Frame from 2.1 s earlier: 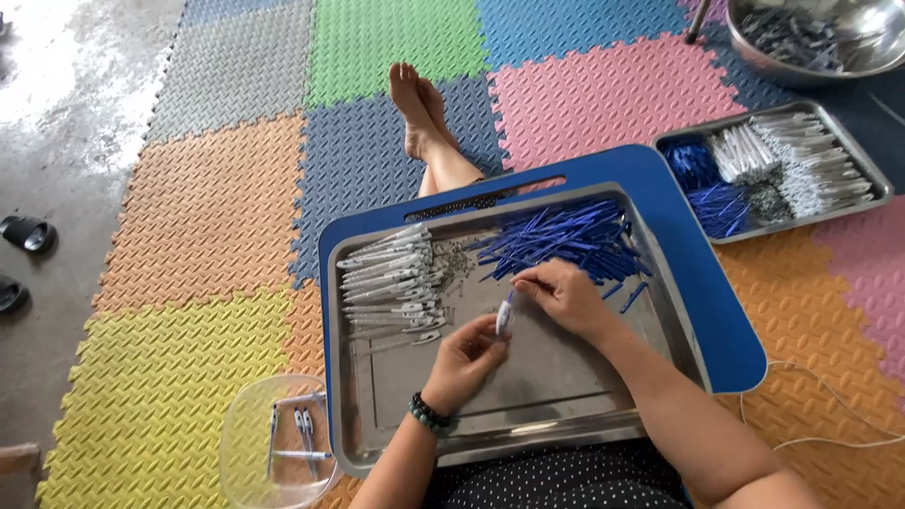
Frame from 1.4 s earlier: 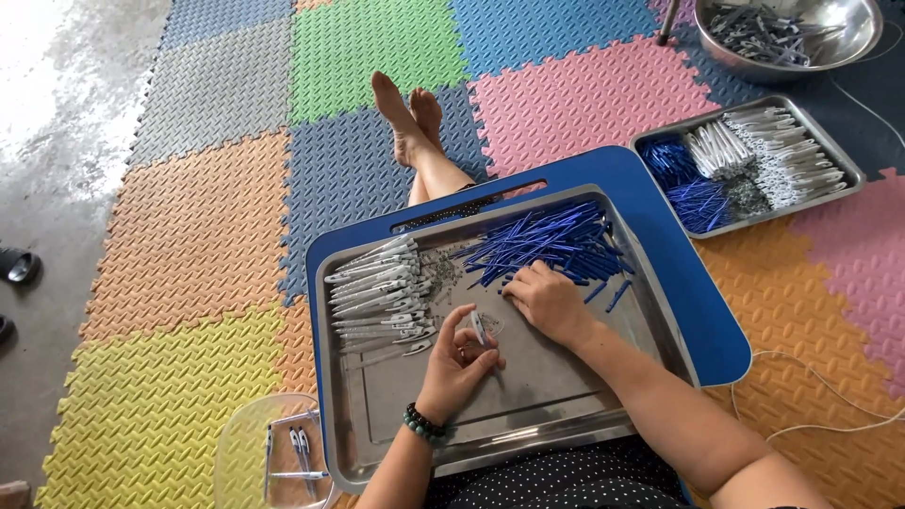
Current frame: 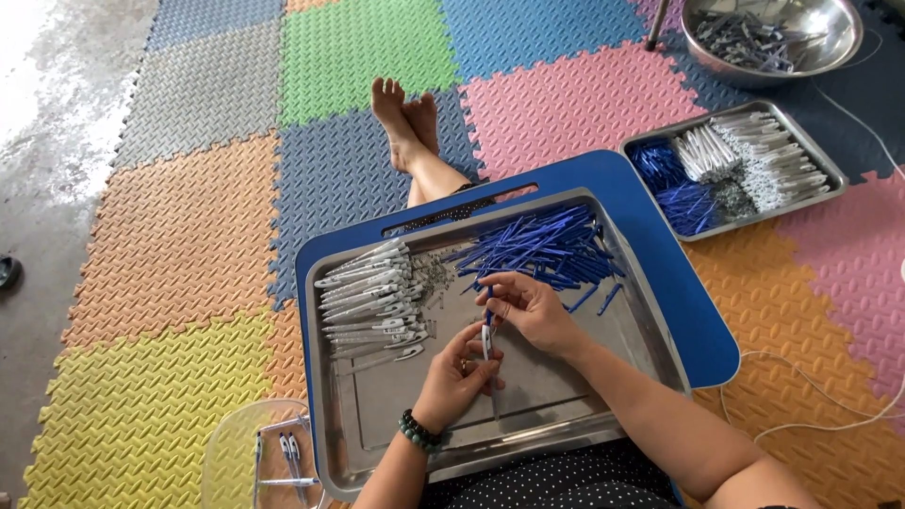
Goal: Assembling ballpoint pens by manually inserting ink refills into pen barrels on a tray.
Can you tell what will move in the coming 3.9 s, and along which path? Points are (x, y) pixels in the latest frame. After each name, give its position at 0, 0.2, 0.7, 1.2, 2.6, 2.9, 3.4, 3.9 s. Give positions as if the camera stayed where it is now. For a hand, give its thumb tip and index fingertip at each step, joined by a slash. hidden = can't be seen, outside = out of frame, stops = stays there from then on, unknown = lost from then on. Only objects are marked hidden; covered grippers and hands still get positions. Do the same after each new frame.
white and clear pen barrel: (486, 344) (489, 346) (487, 343) (486, 340) (488, 325) stops
short blue pen plunger: (488, 307) (489, 307) (488, 298) (491, 297) (504, 286) (506, 286) (502, 294) (502, 300)
left hand: (494, 368)/(486, 325) (495, 369)/(488, 326) (490, 362)/(487, 341) (489, 360)/(492, 338) (496, 360)/(499, 335) (495, 362)/(499, 340) (482, 354)/(489, 335) (477, 346)/(485, 330)
right hand: (490, 306)/(479, 284) (489, 311)/(479, 288) (486, 319)/(479, 283) (491, 314)/(481, 277) (499, 299)/(499, 257) (497, 304)/(497, 262) (509, 285)/(503, 273) (504, 290)/(499, 294)

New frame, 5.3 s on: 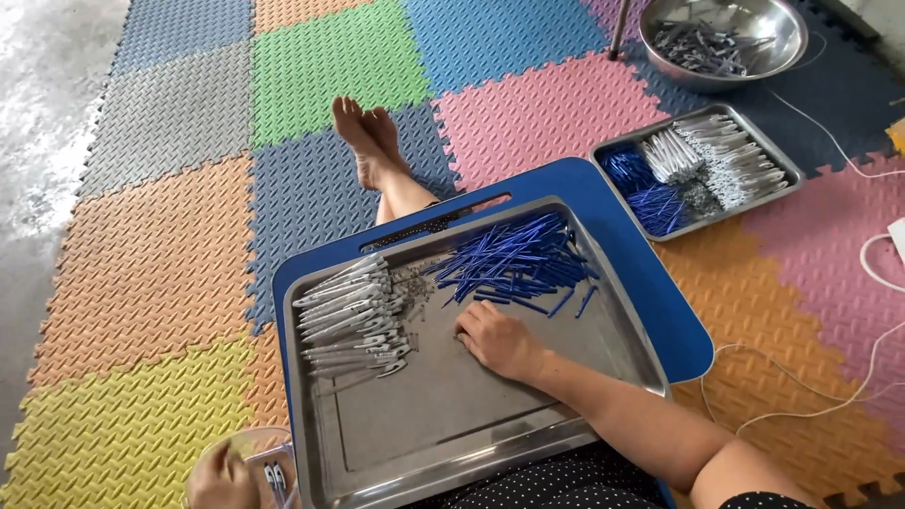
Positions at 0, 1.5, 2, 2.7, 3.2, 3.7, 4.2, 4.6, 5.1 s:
white and clear pen barrel: (382, 373) (443, 340) (463, 351) (468, 354) (465, 352) (466, 351) (466, 351) (465, 353) (455, 349)
left hand: (236, 448)/(230, 436) (453, 357)/(443, 331) (469, 376)/(456, 332) (473, 379)/(464, 338) (472, 377)/(462, 340) (469, 374)/(461, 339) (469, 376)/(461, 341) (466, 373)/(461, 340) (460, 368)/(444, 323)
right hand: (464, 335)/(459, 329) (473, 341)/(462, 324) (466, 326)/(461, 316) (464, 329)/(465, 322) (461, 330)/(463, 329) (460, 329)/(464, 332) (460, 330)/(464, 333) (462, 334)/(462, 336) (488, 313)/(481, 295)

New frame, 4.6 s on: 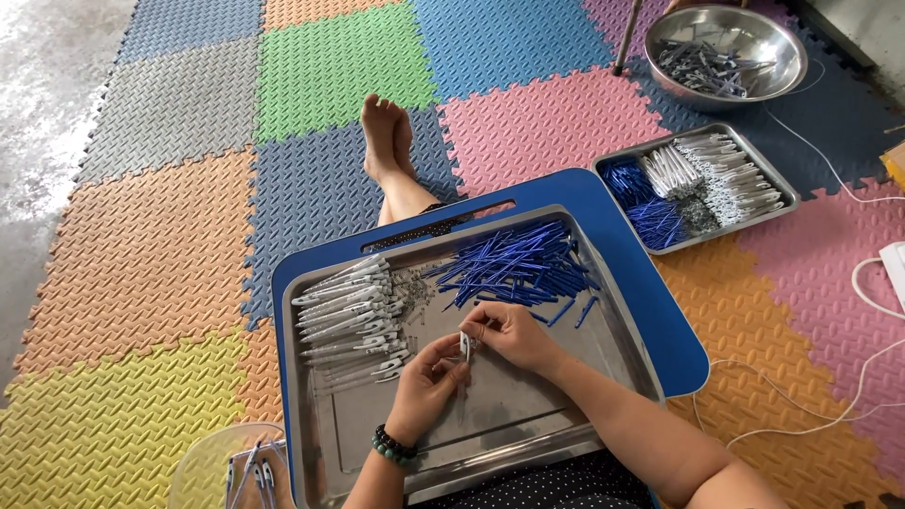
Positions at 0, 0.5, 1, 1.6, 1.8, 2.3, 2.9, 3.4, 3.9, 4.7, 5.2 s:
white and clear pen barrel: (465, 351) (457, 347) (455, 344) (458, 344) (460, 346) (451, 341) (446, 340) (439, 332) (445, 332) (434, 333) (419, 320)
short blue pen plunger: hidden (483, 304) (484, 304) (481, 304) (482, 306) (486, 301) (479, 312) (484, 303) (483, 311) (484, 342) (484, 342)
left hand: (465, 371)/(462, 338) (460, 365)/(446, 320) (458, 365)/(446, 321) (462, 368)/(452, 324) (462, 368)/(452, 325) (453, 361)/(444, 325) (453, 360)/(440, 325) (442, 349)/(433, 319) (444, 344)/(441, 316) (443, 342)/(441, 316) (422, 332)/(418, 304)
right hand: (465, 331)/(464, 333) (491, 313)/(484, 294) (494, 310)/(493, 298) (492, 309)/(488, 301) (494, 311)/(494, 302) (494, 306)/(494, 299) (489, 316)/(472, 308) (487, 305)/(476, 283) (488, 297)/(486, 283) (509, 268)/(502, 263) (505, 266)/(506, 263)

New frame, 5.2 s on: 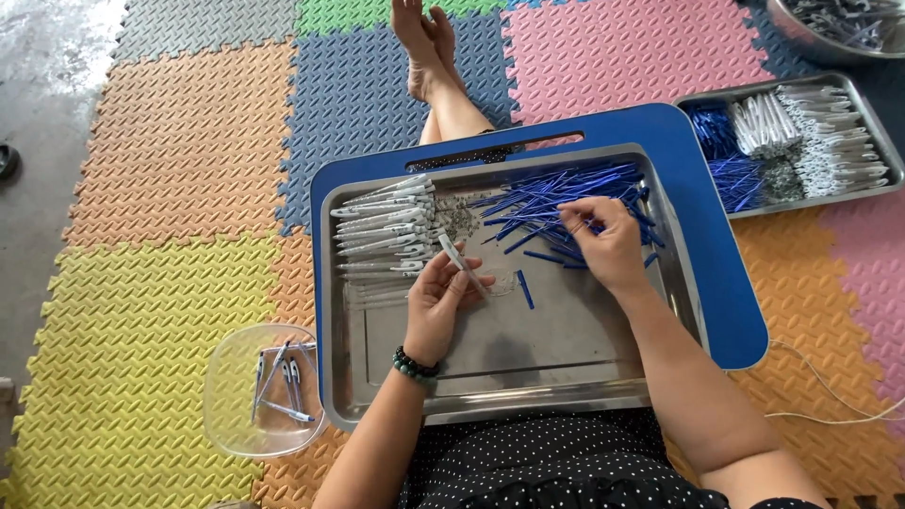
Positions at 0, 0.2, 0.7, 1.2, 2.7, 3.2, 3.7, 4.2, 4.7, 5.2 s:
white and clear pen barrel: (458, 260) (457, 262) (477, 264) (503, 287) (511, 290) (512, 294) (513, 287) (508, 286) (507, 285) (476, 272)
thin blue ink refill: (544, 230) (562, 214) (564, 223) (546, 244) (542, 247) (547, 246) (530, 256) (522, 262) hidden hidden
left hand: (460, 274)/(459, 243) (463, 276)/(459, 247) (478, 285)/(477, 254) (496, 308)/(502, 268) (498, 314)/(512, 284) (499, 315)/(512, 288) (499, 310)/(510, 285) (497, 306)/(506, 280) (495, 304)/(504, 278) (476, 291)/(462, 245)
right hand: (558, 215)/(560, 212) (590, 195)/(583, 196) (598, 200)/(590, 198) (590, 204)/(585, 203) (571, 213)/(569, 215) (578, 206)/(574, 206) (540, 230)/(538, 231) (527, 244)/(526, 247) (519, 258)/(512, 260) (526, 296)/(531, 288)

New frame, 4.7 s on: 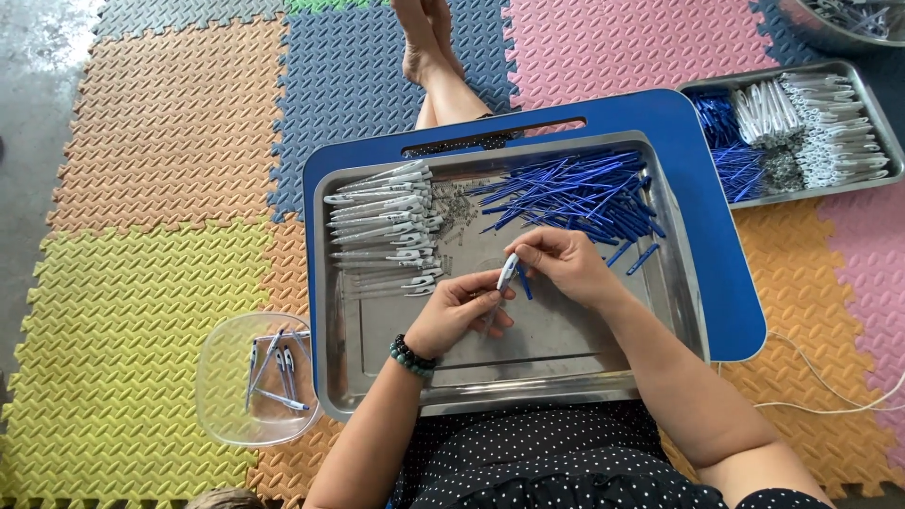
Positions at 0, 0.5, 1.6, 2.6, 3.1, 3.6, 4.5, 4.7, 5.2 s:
white and clear pen barrel: (506, 276) (476, 264) (511, 282) (508, 279) (507, 281) (505, 279) (507, 281) (507, 279) (233, 302)
short blue pen plunger: (526, 283) (518, 278) (523, 253) (524, 252) (523, 250) (520, 251) (519, 263) hidden hidden
left hand: (494, 295)/(503, 270) (475, 282)/(461, 235) (498, 303)/(506, 279) (492, 299)/(502, 278) (490, 297)/(500, 276) (492, 296)/(501, 276) (490, 297)/(498, 282) (489, 295)/(499, 279) (239, 327)/(232, 309)
right hand: (519, 248)/(512, 251) (525, 287)/(530, 280) (535, 237)/(533, 228) (535, 241)/(529, 236) (535, 237)/(528, 232) (534, 233)/(531, 232) (518, 261)/(515, 263) (519, 257)/(513, 260) (510, 284)/(510, 281)

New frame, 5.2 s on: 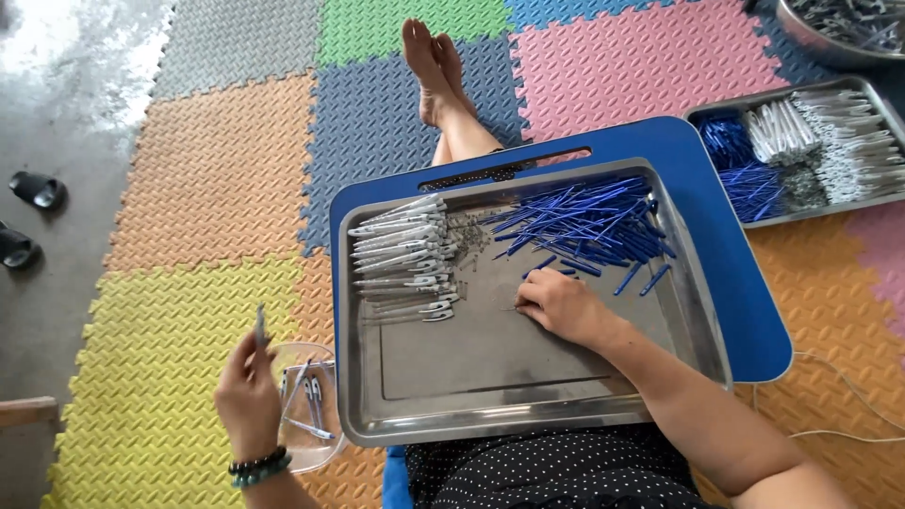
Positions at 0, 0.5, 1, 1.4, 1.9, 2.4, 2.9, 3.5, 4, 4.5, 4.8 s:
white and clear pen barrel: (260, 329) (281, 377) (303, 427) stops
white and clear pen barrel: (428, 317) (428, 317) (428, 317) (446, 299) (495, 287) (500, 284) (502, 285) (492, 285) (485, 282) stops
small metal spring: hidden hidden (517, 300) (525, 302) (525, 292) (510, 301) (505, 308) (505, 311) (507, 310) (506, 306) (530, 273)
left hand: (266, 353)/(260, 336) (353, 343)/(352, 324) (413, 331)/(415, 318) (435, 317)/(438, 302) (504, 313)/(496, 291) (508, 314)/(499, 289) (506, 314)/(499, 289) (494, 306)/(495, 288) (491, 304)/(487, 282) (489, 304)/(481, 280) (490, 308)/(486, 286)
right hand: (522, 307)/(522, 304) (522, 299)/(520, 288) (526, 296)/(513, 293) (523, 294)/(525, 287) (527, 280)/(525, 275) (510, 304)/(513, 295) (509, 309)/(508, 304) (509, 312)/(507, 312) (512, 304)/(511, 300) (510, 302)/(511, 300) (530, 277)/(533, 268)

